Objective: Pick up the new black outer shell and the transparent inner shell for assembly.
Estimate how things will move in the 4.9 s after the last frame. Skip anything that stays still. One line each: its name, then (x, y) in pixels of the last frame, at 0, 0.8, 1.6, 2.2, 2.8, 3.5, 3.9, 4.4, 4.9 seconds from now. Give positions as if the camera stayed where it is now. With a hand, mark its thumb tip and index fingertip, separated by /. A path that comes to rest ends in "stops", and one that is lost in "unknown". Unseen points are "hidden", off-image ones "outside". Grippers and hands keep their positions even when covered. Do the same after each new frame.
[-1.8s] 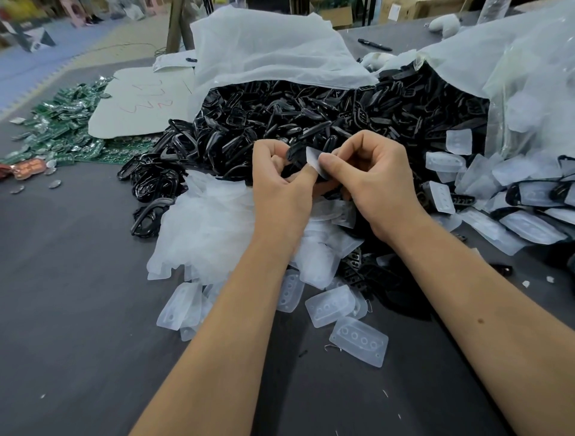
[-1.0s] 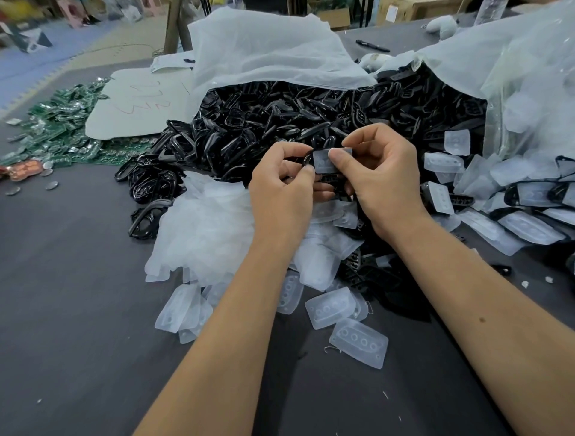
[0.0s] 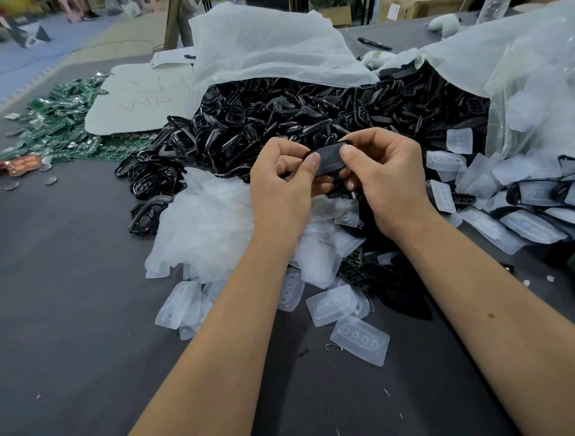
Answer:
black key fob outer shell: (327, 159) (322, 161) (328, 164) (320, 166) (321, 159) (324, 158) (325, 157) (310, 167) (319, 154)
transparent inner shell: (329, 159) (329, 162) (329, 165) (323, 166) (323, 160) (326, 159) (327, 158) (310, 164) hidden
left hand: (312, 160)/(309, 161) (318, 164)/(321, 157) (322, 160)/(324, 165) (319, 162)/(314, 168) (307, 165)/(317, 159) (310, 161)/(315, 162) (308, 162)/(316, 155) (297, 160)/(305, 170) (307, 149)/(316, 155)
right hand: (342, 149)/(341, 148) (337, 155)/(339, 150) (336, 156)/(323, 155) (332, 160)/(318, 156) (336, 158)/(324, 150) (339, 157)/(329, 147) (339, 160)/(332, 145) (324, 167)/(316, 157) (331, 158)/(318, 159)

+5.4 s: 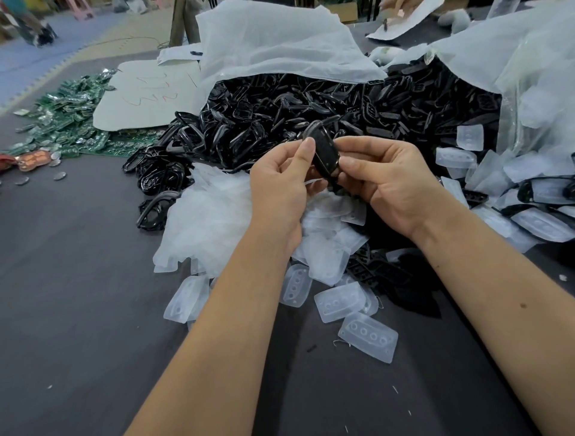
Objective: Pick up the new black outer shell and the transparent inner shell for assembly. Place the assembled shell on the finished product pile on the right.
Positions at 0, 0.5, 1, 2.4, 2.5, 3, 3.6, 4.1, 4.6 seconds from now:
black key fob outer shell: (323, 151) (325, 151) (330, 155) (334, 164) (343, 160) (571, 178) (544, 187) stops
transparent inner shell: hidden hidden hidden (337, 164) (345, 160) (571, 178) (544, 186) stops
left hand: (310, 149)/(321, 153) (317, 154)/(325, 155) (306, 144)/(321, 158) (323, 165)/(328, 157) (331, 161)/(334, 152) (533, 174)/(533, 170) (449, 148)/(460, 148) (321, 186)/(325, 181) (313, 180)/(325, 159)
right hand: (340, 166)/(335, 148) (338, 159)/(331, 148) (347, 158)/(338, 150) (344, 157)/(346, 153) (353, 153)/(354, 150) (551, 137)/outside (482, 152)/(492, 159) (350, 218)/(343, 198) (347, 215)/(357, 196)

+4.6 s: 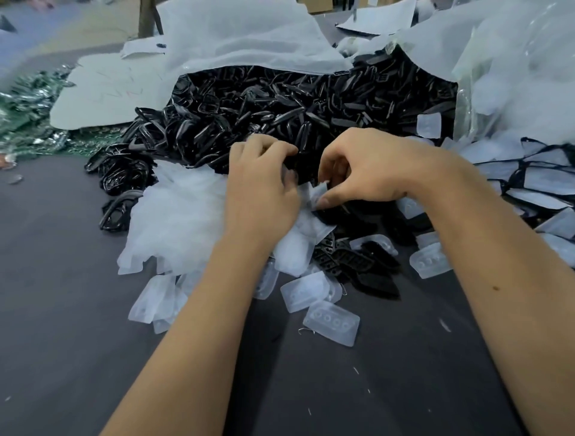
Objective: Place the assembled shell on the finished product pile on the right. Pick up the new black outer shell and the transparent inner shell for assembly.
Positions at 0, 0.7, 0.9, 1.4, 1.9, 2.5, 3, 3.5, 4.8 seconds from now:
black key fob outer shell: hidden hidden (299, 142) (300, 142) (286, 142) (265, 132) (279, 146) (288, 151) (290, 149)
black button panel: hidden hidden (324, 202) (324, 202) (324, 204) (310, 129) (305, 134) (293, 149) (294, 149)
left hand: (279, 173)/(290, 152) (282, 176)/(290, 169) (278, 147)/(278, 141) (279, 144)/(270, 147) (269, 151)/(273, 144) (254, 124)/(264, 111) (256, 153)/(269, 137) (271, 158)/(280, 149) (276, 155)/(281, 144)
right hand: (313, 206)/(323, 188) (312, 164)/(302, 137) (314, 134)/(318, 126) (317, 139)/(321, 128) (316, 223)/(321, 200) (317, 128)/(320, 134) (308, 136)/(317, 129) (298, 145)/(306, 141) (295, 154)/(317, 138)

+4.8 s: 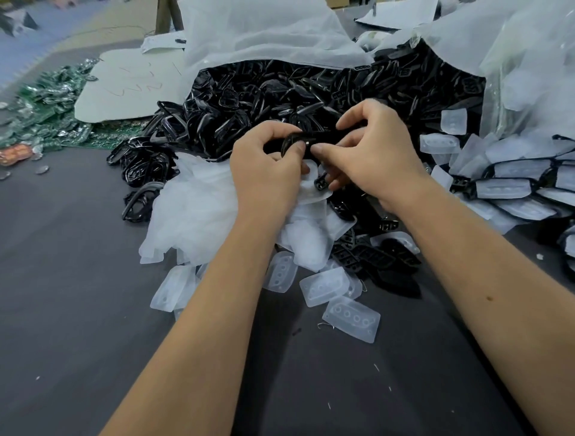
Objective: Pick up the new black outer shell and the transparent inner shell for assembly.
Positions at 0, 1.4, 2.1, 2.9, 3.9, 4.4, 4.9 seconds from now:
black key fob outer shell: (310, 144) (298, 147) (307, 147) (309, 149) (320, 149) stops
transparent inner shell: hidden (327, 138) (351, 118) (323, 143) (325, 146) stops
left hand: (296, 149)/(302, 138) (288, 153)/(293, 137) (290, 152)/(299, 135) (319, 161)/(311, 133) (324, 152)/(313, 141) (328, 160)/(314, 137) (330, 165)/(315, 143)
right hand: (315, 148)/(338, 133) (329, 141)/(335, 131) (341, 128)/(341, 127) (329, 136)/(338, 136) stops

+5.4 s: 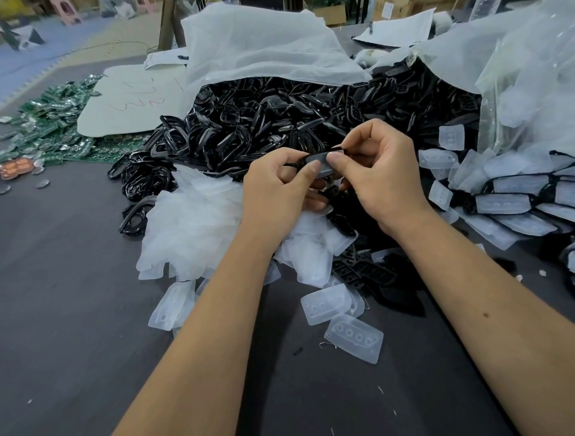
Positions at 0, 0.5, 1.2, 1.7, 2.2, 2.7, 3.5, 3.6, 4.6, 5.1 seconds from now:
left hand: (315, 165)/(315, 164) (304, 168)/(313, 161) (308, 169)/(316, 166) (311, 164)/(317, 171) (318, 169)/(312, 176) (307, 166)/(313, 171) (306, 169)/(314, 161) (304, 169)/(314, 161) (302, 165)/(313, 158) (306, 170)/(314, 164)
right hand: (330, 156)/(346, 150) (332, 154)/(333, 147) (326, 157)/(328, 156) (332, 154)/(329, 158) (327, 157)/(326, 158) (329, 159)/(325, 159) (327, 169)/(319, 159) (327, 166)/(320, 160) (330, 161)/(321, 159) (323, 163)/(321, 163)

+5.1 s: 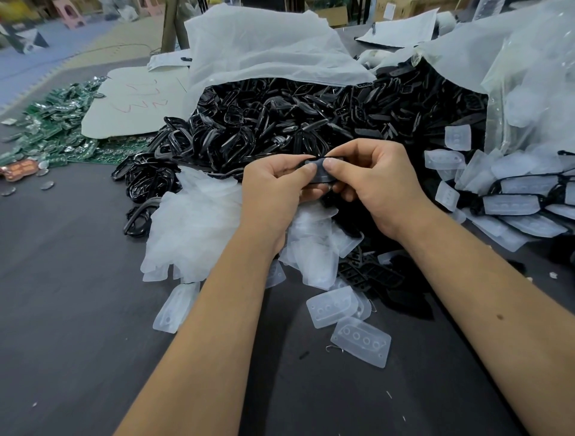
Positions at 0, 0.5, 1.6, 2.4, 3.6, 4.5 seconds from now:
black key fob outer shell: (320, 171) (327, 166) (320, 167) (320, 170) (308, 152) (326, 161)
left hand: (310, 171)/(319, 165) (311, 167)/(302, 163) (303, 159)/(301, 161) (308, 169)/(314, 164) (285, 139)/(307, 162) (312, 161)/(321, 156)
right hand: (328, 164)/(326, 164) (334, 162)/(333, 157) (328, 163)/(327, 161) (327, 165)/(327, 164) (324, 166)/(323, 156) (340, 165)/(333, 145)

